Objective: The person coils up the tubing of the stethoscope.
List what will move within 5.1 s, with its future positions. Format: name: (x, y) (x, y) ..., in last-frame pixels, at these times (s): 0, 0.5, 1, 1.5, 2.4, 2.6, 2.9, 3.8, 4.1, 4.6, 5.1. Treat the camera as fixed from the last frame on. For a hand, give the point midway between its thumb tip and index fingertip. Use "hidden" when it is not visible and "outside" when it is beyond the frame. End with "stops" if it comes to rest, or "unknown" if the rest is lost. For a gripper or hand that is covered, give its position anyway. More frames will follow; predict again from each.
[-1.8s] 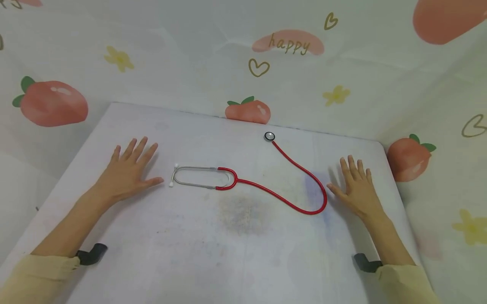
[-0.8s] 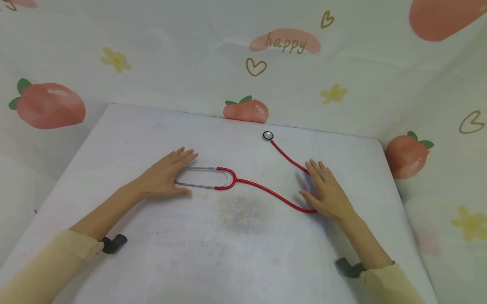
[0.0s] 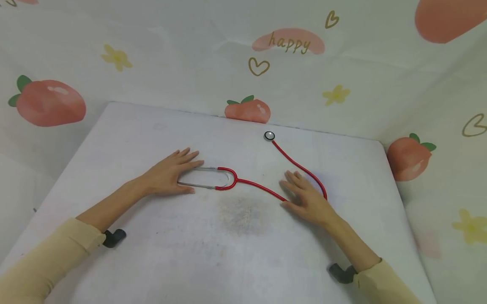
red stethoscope: (237, 180) (237, 180) (237, 180) (240, 171) (248, 146) (251, 142) (251, 138) (260, 144) (264, 147) (268, 158) (267, 166)
left hand: (195, 178) (195, 178) (194, 175) (195, 167) (203, 151) (206, 149) (207, 147) (220, 148) (225, 151) (231, 159) (233, 164)
right hand: (280, 194) (278, 197) (278, 198) (284, 189) (281, 178) (277, 180) (273, 181) (265, 187) (262, 187) (256, 187) (253, 177)

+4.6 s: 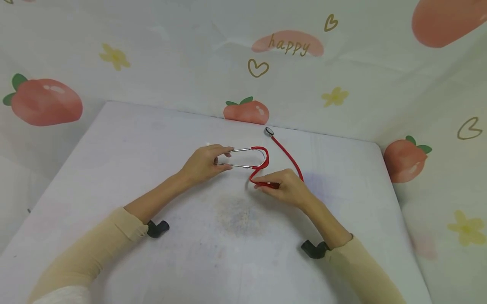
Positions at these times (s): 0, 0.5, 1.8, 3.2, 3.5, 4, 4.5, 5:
red stethoscope: (266, 159) (266, 167) (258, 174) (257, 170) stops
left hand: (230, 159) (232, 164) (244, 173) (239, 172) (241, 169) stops
right hand: (254, 188) (252, 177) (245, 174) (260, 155) (260, 149) (257, 148) (253, 152) (252, 151)

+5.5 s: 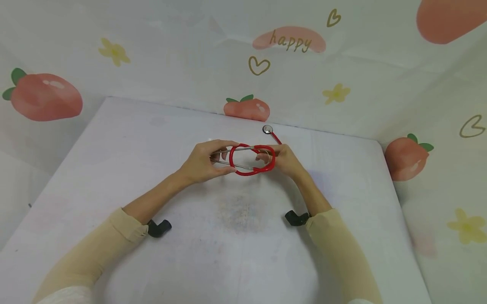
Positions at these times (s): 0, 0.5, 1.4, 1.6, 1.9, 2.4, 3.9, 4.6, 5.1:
red stethoscope: (251, 158) (243, 145) (239, 144) (238, 144) (237, 144) (239, 149) (244, 161) (248, 169) (254, 172)
left hand: (233, 159) (225, 145) (219, 137) (221, 138) (220, 138) (223, 143) (230, 157) (235, 168) (241, 173)
right hand: (256, 155) (258, 158) (253, 173) (252, 175) (252, 178) (250, 179) (251, 171) (254, 164) (256, 159)

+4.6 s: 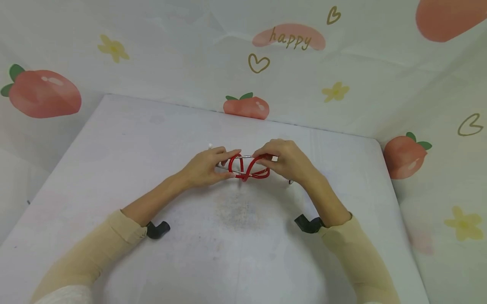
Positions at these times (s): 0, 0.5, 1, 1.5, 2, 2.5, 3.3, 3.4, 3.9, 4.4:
red stethoscope: (247, 166) (253, 169) (254, 169) (254, 171) (253, 169) (251, 160) (241, 145) (239, 143) (235, 141) (234, 144)
left hand: (234, 165) (241, 170) (244, 170) (244, 172) (243, 171) (240, 163) (230, 145) (228, 144) (223, 140) (224, 142)
right hand: (253, 161) (256, 156) (256, 153) (253, 152) (254, 151) (260, 152) (258, 160) (257, 161) (254, 166) (251, 171)

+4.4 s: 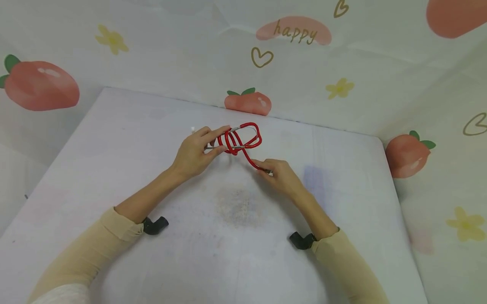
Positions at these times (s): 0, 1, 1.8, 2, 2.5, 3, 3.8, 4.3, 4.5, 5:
red stethoscope: (236, 140) (236, 145) (240, 150) (241, 150) (244, 153) stops
left hand: (225, 139) (225, 143) (234, 150) (235, 151) (237, 154) stops
right hand: (252, 168) (258, 171) (253, 165) (255, 162) (262, 153) (262, 148) (265, 147) (261, 150) stops

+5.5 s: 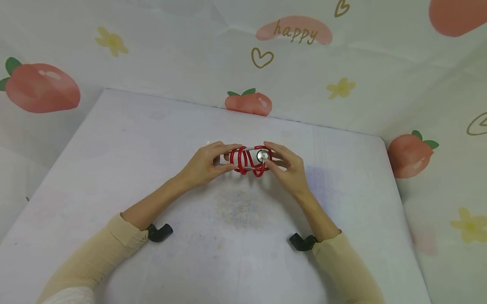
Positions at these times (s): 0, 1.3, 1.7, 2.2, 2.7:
red stethoscope: (245, 160) (267, 160) (272, 157) stops
left hand: (236, 159) (241, 159) (247, 155) (247, 152) (245, 150)
right hand: (263, 153) (283, 161) (288, 159) stops

